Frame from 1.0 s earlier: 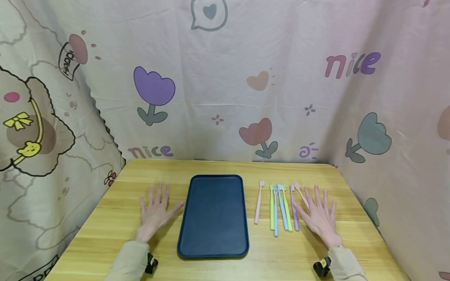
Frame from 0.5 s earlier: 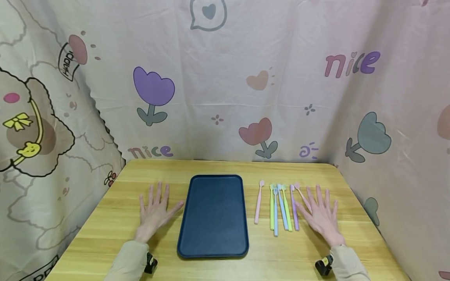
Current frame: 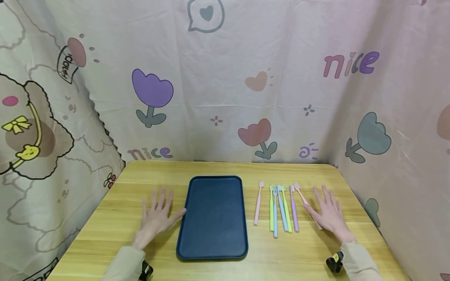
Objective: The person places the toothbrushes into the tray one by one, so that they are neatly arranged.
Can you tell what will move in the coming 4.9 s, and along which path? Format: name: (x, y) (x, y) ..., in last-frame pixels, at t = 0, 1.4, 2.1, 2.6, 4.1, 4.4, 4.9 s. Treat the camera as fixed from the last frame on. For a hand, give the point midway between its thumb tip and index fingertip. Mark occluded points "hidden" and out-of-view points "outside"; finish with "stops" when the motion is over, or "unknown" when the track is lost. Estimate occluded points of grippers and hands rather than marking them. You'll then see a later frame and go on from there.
pink toothbrush: (308, 206) (308, 208) (310, 208) (309, 209) (268, 203) (254, 205) (229, 208)
left hand: (171, 202) (177, 223) (177, 223) (177, 223) (179, 224) (181, 223) (183, 222)
right hand: (308, 198) (305, 207) (305, 210) (305, 210) (264, 205) (250, 206) (225, 209)

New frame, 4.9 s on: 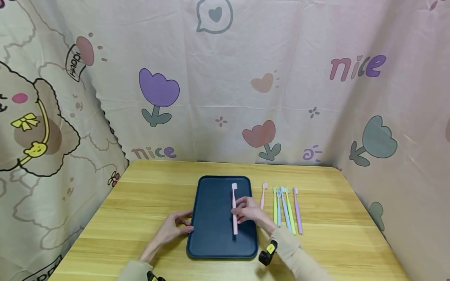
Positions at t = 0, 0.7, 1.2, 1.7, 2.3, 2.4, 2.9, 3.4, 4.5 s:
pink toothbrush: (234, 208) (215, 212) (212, 213) (207, 212) (203, 212) stops
right hand: (229, 210) (209, 214) (205, 216) (200, 217) stops

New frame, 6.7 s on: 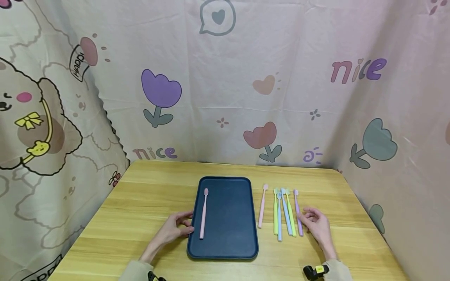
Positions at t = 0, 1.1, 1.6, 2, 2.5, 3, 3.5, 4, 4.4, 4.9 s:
purple toothbrush: (298, 212) (299, 214) (300, 214) (301, 214) (303, 213) (304, 210) (298, 206) (283, 202) (272, 199) (256, 200)
right hand: (298, 214) (297, 215) (296, 216) (297, 216) (299, 215) (301, 210) (293, 208) (278, 206) (267, 204) (251, 205)

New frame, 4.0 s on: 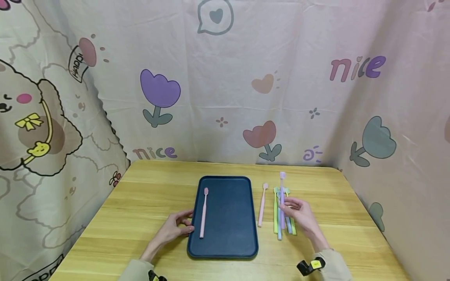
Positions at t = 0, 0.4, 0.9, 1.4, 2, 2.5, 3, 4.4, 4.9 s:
purple toothbrush: (282, 201) (271, 198) (256, 199) (238, 203) (224, 207) (216, 209) (213, 211) stops
right hand: (278, 205) (266, 203) (251, 204) (233, 208) (217, 211) (210, 213) (206, 216) stops

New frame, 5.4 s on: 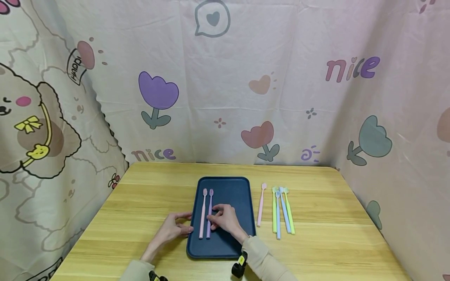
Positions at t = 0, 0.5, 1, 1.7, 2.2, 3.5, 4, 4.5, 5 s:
right hand: (203, 215) (203, 215) (203, 216) (203, 215) (203, 215) (228, 211) (252, 208) (276, 207) (287, 209)

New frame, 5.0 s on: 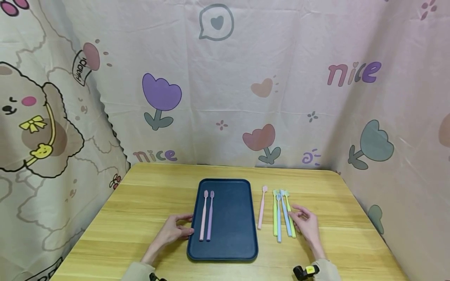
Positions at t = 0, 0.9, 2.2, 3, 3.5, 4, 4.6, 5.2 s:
green toothbrush: (290, 214) (291, 213) (294, 214) (295, 213) (296, 212) (291, 210) (274, 209) (254, 208)
right hand: (288, 212) (290, 214) (291, 217) (291, 216) (291, 213) (287, 211) (269, 213) (248, 213)

